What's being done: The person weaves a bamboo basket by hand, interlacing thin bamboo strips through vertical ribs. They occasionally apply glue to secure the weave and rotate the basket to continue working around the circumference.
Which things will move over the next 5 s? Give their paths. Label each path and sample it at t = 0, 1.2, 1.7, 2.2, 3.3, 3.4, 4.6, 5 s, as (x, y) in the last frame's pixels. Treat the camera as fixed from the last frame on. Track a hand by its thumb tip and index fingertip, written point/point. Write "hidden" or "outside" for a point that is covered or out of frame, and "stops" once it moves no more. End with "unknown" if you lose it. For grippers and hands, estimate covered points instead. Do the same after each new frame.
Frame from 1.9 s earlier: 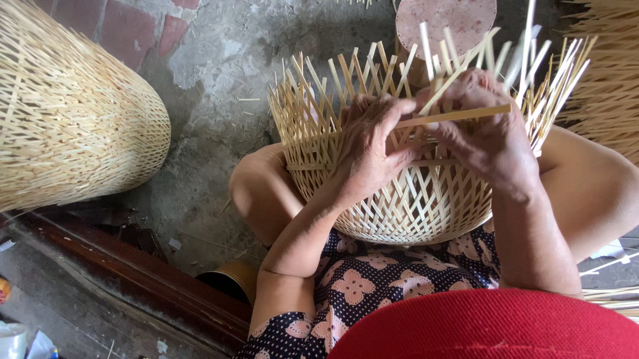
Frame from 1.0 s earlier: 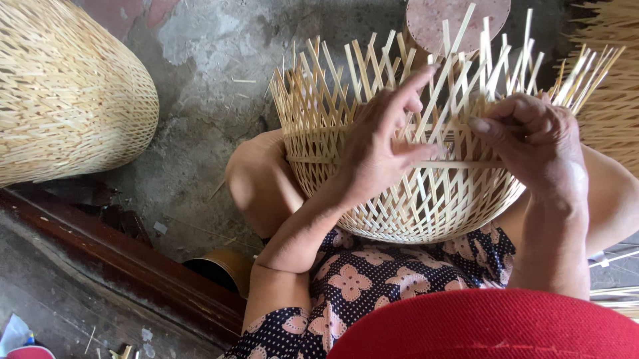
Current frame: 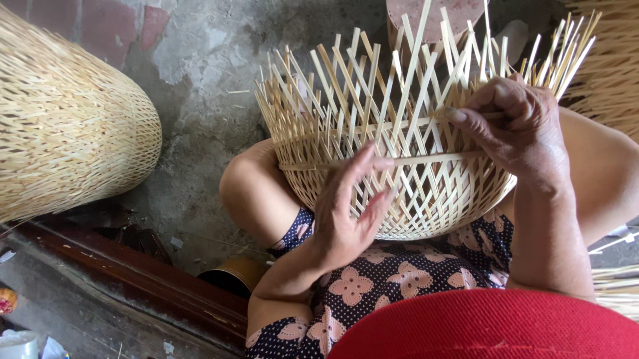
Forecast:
unfinished open-weave bamboo basket: (399, 145) (427, 159) (431, 160) (432, 160) (434, 154) (434, 155) (433, 155) (428, 153)
short bamboo weaving strip: (414, 123) (461, 127) (459, 127) (452, 129) (456, 127) (455, 127) (465, 131) (460, 128)
left hand: (398, 184)/(366, 145) (430, 143)/(436, 119) (430, 142)/(432, 88) (433, 138)/(437, 110) (452, 140)/(458, 99) (453, 143)/(459, 122) (459, 149)/(472, 119) (451, 147)/(467, 105)
right hand: (454, 113)/(475, 122) (456, 131)/(459, 115) (468, 135)/(467, 126) (472, 142)/(471, 125) (496, 123)/(492, 121) (493, 120)/(487, 117) (495, 124)/(482, 104) (502, 144)/(492, 128)

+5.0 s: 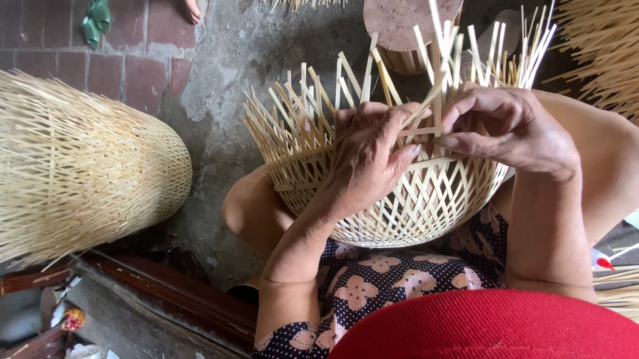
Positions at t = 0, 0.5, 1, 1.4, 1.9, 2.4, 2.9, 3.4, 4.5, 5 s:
unfinished open-weave bamboo basket: (391, 160) (390, 160) (383, 160) (379, 164) (381, 163) (373, 170) (368, 167) (359, 172) (363, 166) (365, 166)
short bamboo weaving strip: (419, 132) (421, 131) (414, 132) (409, 132) (404, 136) hidden hidden hidden hidden hidden
left hand: (418, 150)/(417, 110) (420, 153)/(416, 97) (422, 156)/(395, 81) (421, 155)/(402, 88) (396, 174)/(364, 127) (399, 179)/(374, 139) (405, 182)/(392, 146) (410, 179)/(395, 146) (410, 178)/(395, 149) (410, 182)/(400, 151)
right hand: (456, 142)/(445, 128) (449, 116)/(455, 87) (435, 123)/(432, 118) (438, 129)/(439, 126) (436, 127)/(448, 129) (411, 137)/(408, 122) (405, 128)/(407, 111) (402, 133)/(402, 119) (381, 133)/(395, 111) (376, 131)/(374, 121)

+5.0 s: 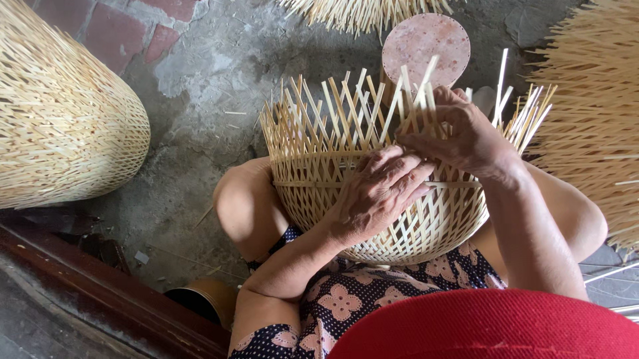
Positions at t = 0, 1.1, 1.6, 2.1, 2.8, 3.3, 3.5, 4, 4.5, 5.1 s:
unfinished open-weave bamboo basket: (387, 175) (383, 173) (384, 172) (374, 172) (383, 169) (406, 174) (409, 173) (424, 181) (429, 172) (413, 169)
left hand: (427, 196)/(428, 166) (430, 193)/(426, 170) (399, 189)/(384, 164) (402, 194)/(391, 163) (390, 188)/(377, 164) (382, 192)/(378, 163) (393, 187)/(387, 155) (402, 194)/(407, 165) (372, 174)/(372, 148) (366, 187)/(347, 149)
right hand: (406, 145)/(404, 136) (405, 137)/(411, 116) (401, 143)/(403, 130) (400, 139)/(404, 122) (502, 135)/(521, 120) (473, 163)/(480, 155) (464, 155)/(467, 164) (525, 173)/(523, 184) (615, 273)/(609, 272) (538, 317)/(541, 334)

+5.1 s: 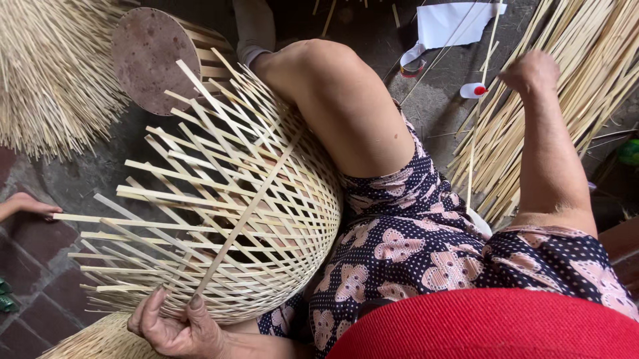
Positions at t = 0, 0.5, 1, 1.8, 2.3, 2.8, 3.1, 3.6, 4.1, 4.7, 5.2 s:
unfinished open-weave bamboo basket: (225, 204) (229, 204) (231, 218) (225, 205) (226, 202) (228, 203) (229, 208) (225, 202) (213, 222) (203, 267) (198, 271)
small glue bottle with red nozzle: (472, 91) (472, 91) (472, 91) (454, 100) (477, 74) (461, 77) stops
thin long bamboo strip: hidden (561, 113) (529, 109) (486, 104) (500, 97) (560, 98) (595, 99) hidden hidden hidden hidden
long flat bamboo strip: (488, 58) (488, 58) (488, 58) (488, 58) (488, 58) (488, 58) (488, 58) (478, 67) (422, 40) (73, 358) outside
left hand: (199, 296)/(161, 292) (209, 285)/(168, 279) (206, 291)/(170, 285) (196, 292)/(159, 288) (190, 289)/(152, 289) (188, 292)/(151, 292) (188, 295)/(153, 294) (186, 294)/(153, 292) (194, 299)/(159, 294) (220, 278)/(185, 270) (211, 284)/(188, 268)
right hand: (493, 71)/(512, 76) (506, 116)/(511, 113) (423, 81)/(423, 59) (448, 102)/(453, 86) (464, 82)/(492, 57) unknown

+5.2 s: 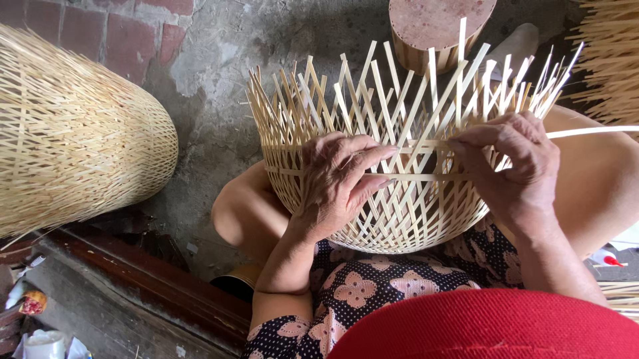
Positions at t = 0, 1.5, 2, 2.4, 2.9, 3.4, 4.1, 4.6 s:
unfinished open-weave bamboo basket: (394, 160) (396, 160) (409, 134) (439, 135) (409, 137) (385, 155) (380, 155) (385, 157)
small glue bottle with red nozzle: (604, 257) (604, 257) (604, 257) (604, 257) outside (492, 168) (460, 148) (445, 148)
long flat bamboo strip: (554, 135) (532, 128) outside outside outside (545, 126) (564, 100) (569, 88)
left hand: (390, 179)/(390, 150) (392, 180)/(399, 151) (387, 152)/(393, 132) (402, 168)/(391, 134) (395, 167)/(391, 145) (387, 179)/(389, 153) (383, 174)/(386, 152) (386, 179)/(386, 155)
right hand: (456, 142)/(463, 145) (432, 157)/(440, 149) outside (593, 261)/outside outside (479, 187)/(497, 146) (468, 156)/(453, 133) (479, 155)/(443, 127)

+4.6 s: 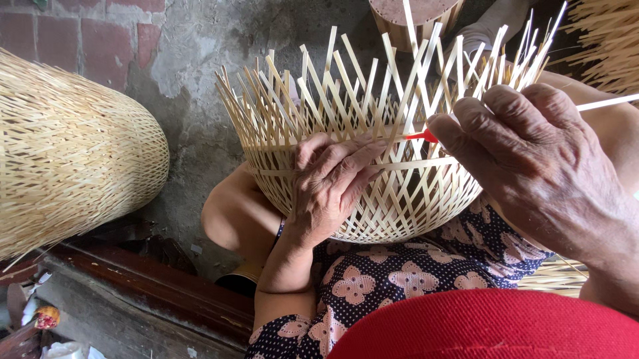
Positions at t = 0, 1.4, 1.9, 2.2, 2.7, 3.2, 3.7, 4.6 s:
unfinished open-weave bamboo basket: (374, 148) (395, 143) (391, 145) (389, 147) (390, 149) (385, 147) (379, 147) (372, 148)
small glue bottle with red nozzle: (437, 137) hidden (603, 246) stops
long flat bamboo strip: (587, 107) (545, 116) (533, 124) (523, 128) (521, 134) (540, 121) (540, 113) (536, 82)
left hand: (378, 171)/(375, 146) (382, 162)/(385, 137) (383, 167)/(385, 138) (383, 168)/(380, 135) (386, 170)/(381, 135) (385, 165)/(385, 136) stops

